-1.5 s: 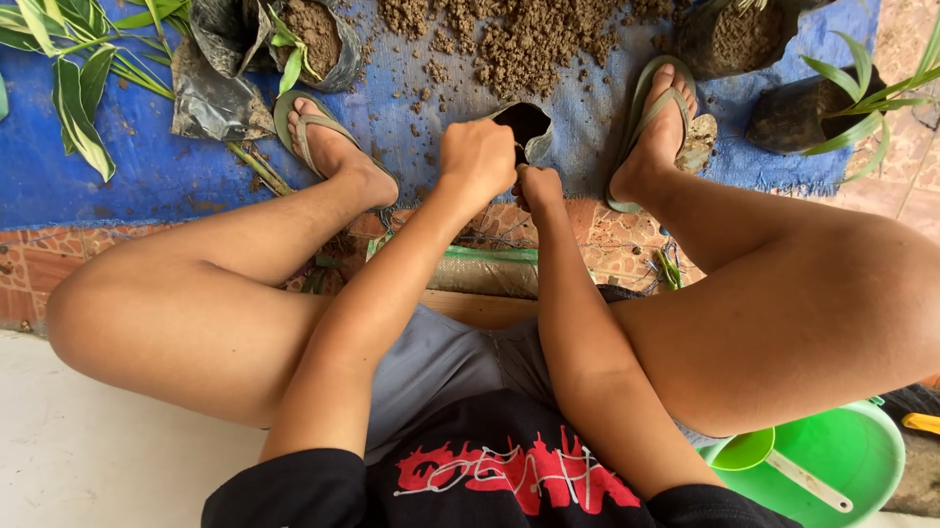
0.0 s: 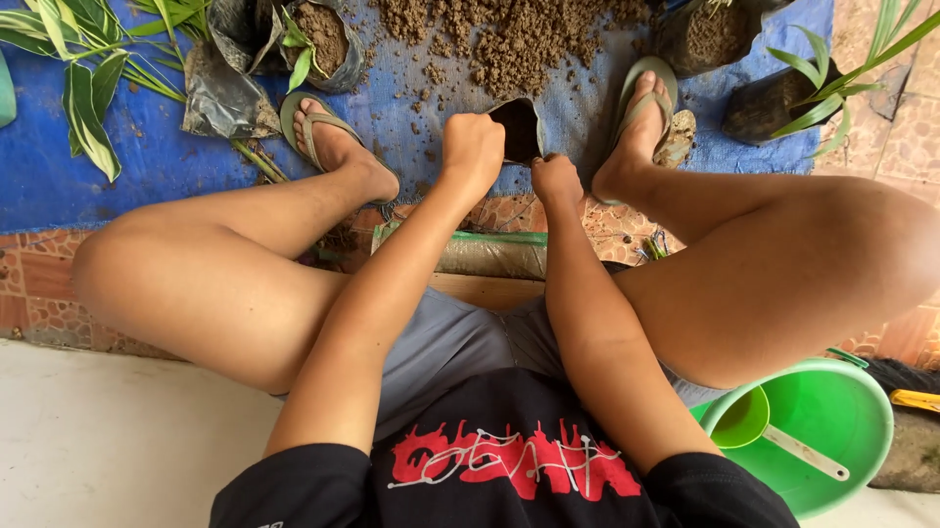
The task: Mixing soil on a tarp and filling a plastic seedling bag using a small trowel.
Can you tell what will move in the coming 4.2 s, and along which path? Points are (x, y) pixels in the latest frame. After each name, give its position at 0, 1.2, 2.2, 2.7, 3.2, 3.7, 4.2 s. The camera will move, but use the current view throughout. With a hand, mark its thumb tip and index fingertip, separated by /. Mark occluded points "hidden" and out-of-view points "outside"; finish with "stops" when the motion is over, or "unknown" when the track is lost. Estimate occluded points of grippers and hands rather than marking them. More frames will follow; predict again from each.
black plastic seedling bag: (517, 131) (527, 129) (534, 126) (534, 127) (539, 131) (530, 127) (517, 134)
small trowel with blue handle: hidden hidden (533, 129) (539, 125) (519, 126) (523, 141) (505, 131)
left hand: (487, 134)/(482, 150) (492, 154)/(489, 163) (514, 132)/(513, 145) (518, 135)/(514, 150) (504, 142)/(500, 157) (500, 146)/(498, 156) (503, 153)/(498, 158)
right hand: (543, 158)/(545, 164) (526, 165)/(520, 181) (559, 152)/(555, 157) (557, 153)/(551, 160) (544, 149)/(561, 156) (532, 170)/(528, 184) (520, 172)/(515, 189)

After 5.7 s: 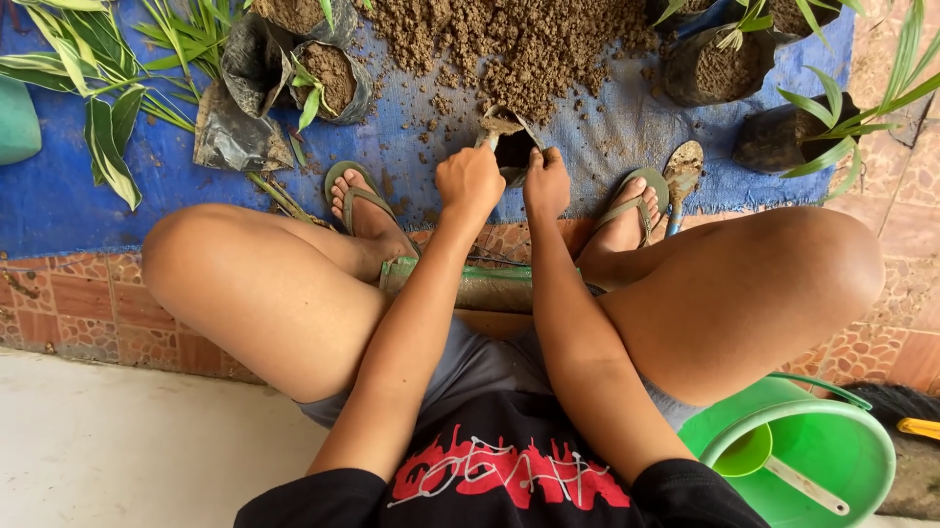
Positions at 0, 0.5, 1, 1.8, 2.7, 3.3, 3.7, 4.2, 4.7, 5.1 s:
black plastic seedling bag: (515, 147) (514, 141) (513, 143) (508, 150) (503, 142) (514, 142) (566, 163) (562, 167) (564, 161) (560, 160)
small trowel with blue handle: (493, 131) (501, 156) (497, 147) (488, 146) (487, 95) (486, 88) (511, 86) (480, 14) (450, 199) (426, 43)
left hand: (485, 167)/(482, 151) (497, 187)/(493, 193) (498, 174)/(495, 168) (478, 168)/(473, 178) (481, 101)/(481, 111) (465, 93)/(468, 100) (506, 87)/(492, 106) (456, 8)/(479, 34) (429, 194)/(424, 201) (411, 58)/(408, 70)
right hand: (539, 150)/(536, 158) (532, 172)/(536, 178) (543, 171)/(540, 176) (545, 158)/(531, 145) (537, 156)/(528, 140) (553, 165)/(546, 139) (595, 174)/(592, 145) (582, 172)/(578, 144) (582, 163)/(576, 144) (585, 164)/(576, 144)

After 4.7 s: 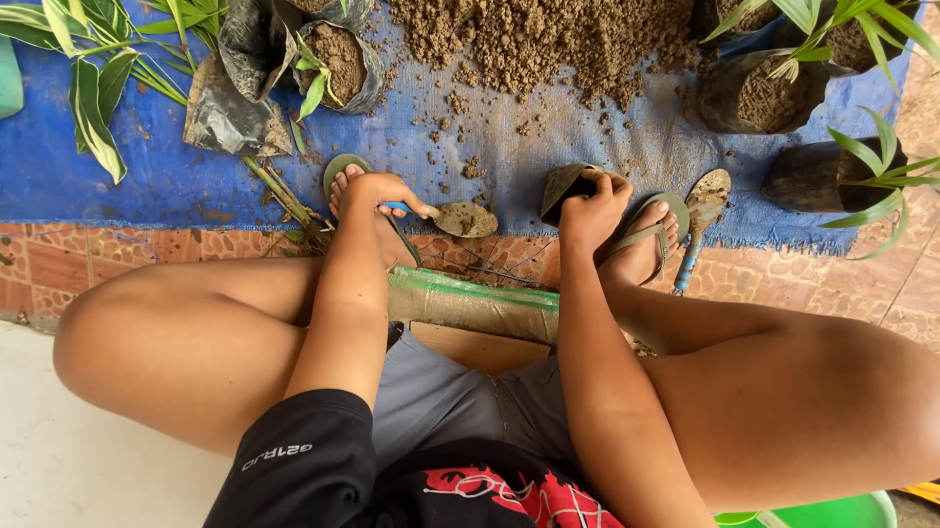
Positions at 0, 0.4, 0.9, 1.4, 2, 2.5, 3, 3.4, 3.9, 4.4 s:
black plastic seedling bag: (568, 194) (556, 180) (620, 167) (640, 177) (558, 201) (438, 122) (480, 160) (500, 144) (493, 135) (517, 190)
small trowel with blue handle: (446, 217) (438, 54) (486, 148) (481, 45) outside (443, 41) (462, 133) (478, 123) (502, 90) (479, 105)
left hand: (425, 210)/(419, 215) (420, 69)/(415, 79) (468, 142)/(462, 146) (451, 38)/(458, 65) (434, 13)/(436, 26) (426, 70)/(431, 85) (453, 156)/(447, 162) (465, 147)/(461, 156) (484, 109)/(483, 112) (441, 122)/(444, 118)
right hand: (586, 198)/(583, 178) (590, 200)/(582, 178) (584, 201)/(578, 177) (581, 197)/(575, 177) (564, 167)/(555, 169) (563, 107)/(557, 79) (538, 178)/(542, 169) (553, 159)/(551, 145) (563, 175)/(562, 162) (566, 166)/(556, 159)

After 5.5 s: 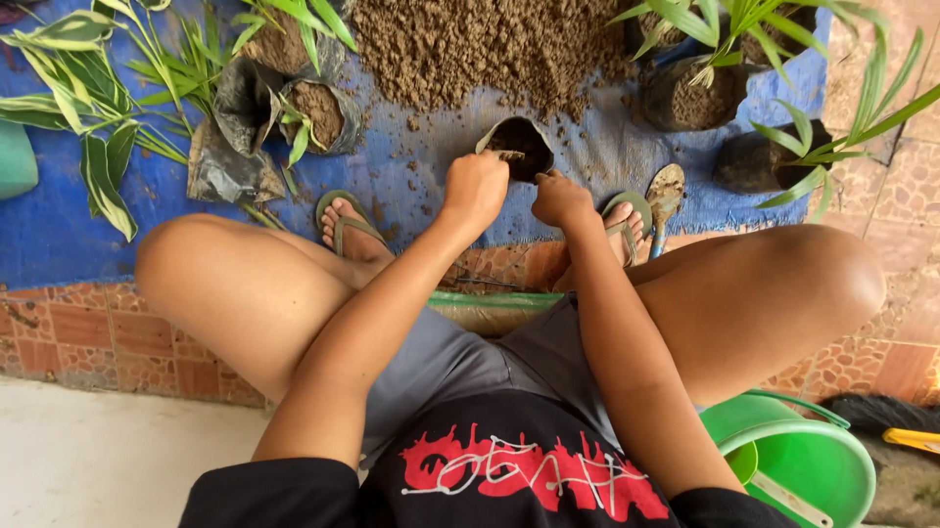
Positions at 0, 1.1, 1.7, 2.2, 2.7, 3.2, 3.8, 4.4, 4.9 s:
black plastic seedling bag: (517, 150) (480, 149) (480, 149) (467, 137) (476, 137) (483, 140) (490, 152) (484, 146) (486, 145)
small trowel with blue handle: (505, 155) (497, 142) (464, 140) (475, 134) (476, 126) (470, 133) (484, 146) hidden hidden
left hand: (494, 157)/(492, 165) (484, 157)/(477, 165) (456, 168)/(456, 177) (466, 154)/(466, 165) (462, 145)/(464, 160) (462, 154)/(463, 169) (469, 155)/(472, 171) (481, 168)/(482, 178) (495, 161)/(492, 177)
right hand: (548, 195)/(541, 176) (556, 179)/(562, 154) (515, 186)/(509, 164) (513, 184)/(501, 160) (507, 184)/(501, 159) (501, 188)/(497, 164) (503, 184)/(500, 184) (533, 179)/(519, 177) (532, 178)/(522, 177)

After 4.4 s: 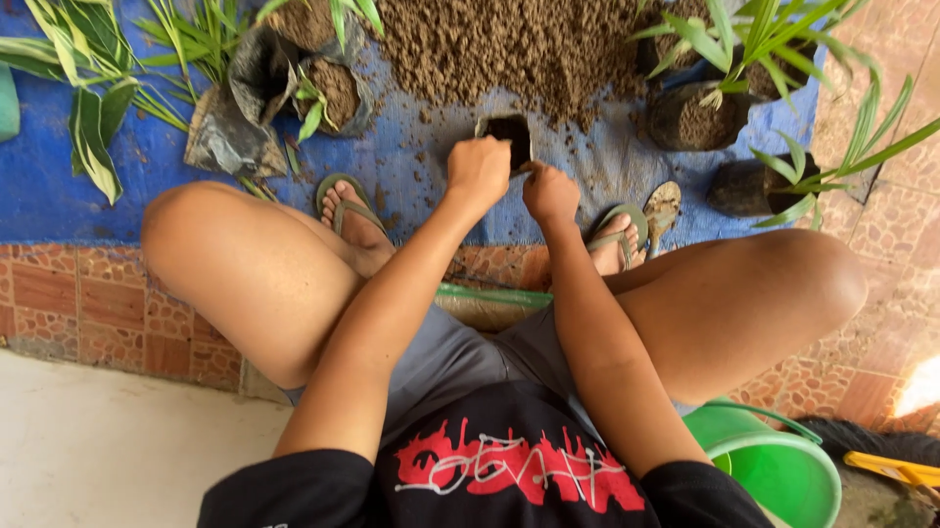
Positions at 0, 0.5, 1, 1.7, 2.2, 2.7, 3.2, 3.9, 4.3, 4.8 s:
small trowel with blue handle: hidden hidden (488, 153) (494, 153) (409, 130) (428, 119) (429, 107) (489, 146) (505, 143) (507, 152)
left hand: (492, 169)/(491, 179) (507, 163)/(501, 178) (495, 166)/(494, 178) (482, 167)/(479, 175) (406, 163)/(402, 157) (421, 140)/(422, 140) (408, 141)/(407, 137) (475, 166)/(469, 164) (493, 159)/(486, 165) (504, 175)/(496, 179)
right hand: (537, 187)/(524, 184) (536, 187)/(526, 185) (528, 186)/(527, 184) (522, 182)/(523, 177) (524, 177)/(524, 175) (532, 170)/(528, 171) (532, 168)/(527, 167) (557, 193)/(552, 172) (541, 207)/(531, 170) (536, 206)/(529, 180)

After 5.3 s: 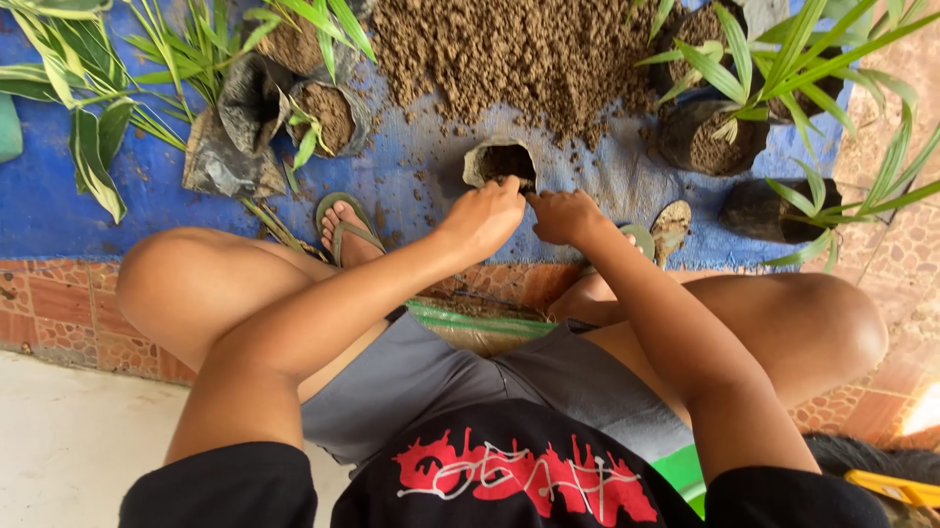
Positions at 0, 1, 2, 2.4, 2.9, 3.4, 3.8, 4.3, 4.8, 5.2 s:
small trowel with blue handle: (513, 182) (505, 175) (510, 181) (498, 181) (496, 165) (504, 170) (491, 175) (507, 175) (505, 168) (505, 160)
left hand: (506, 202)/(501, 207) (499, 193)/(495, 199) (501, 204)/(493, 213) (486, 197)/(481, 205) (486, 187)/(482, 193) (494, 194)/(493, 196) (483, 188)/(476, 190) (498, 185)/(491, 193) (495, 186)/(488, 191) (493, 181)/(488, 184)

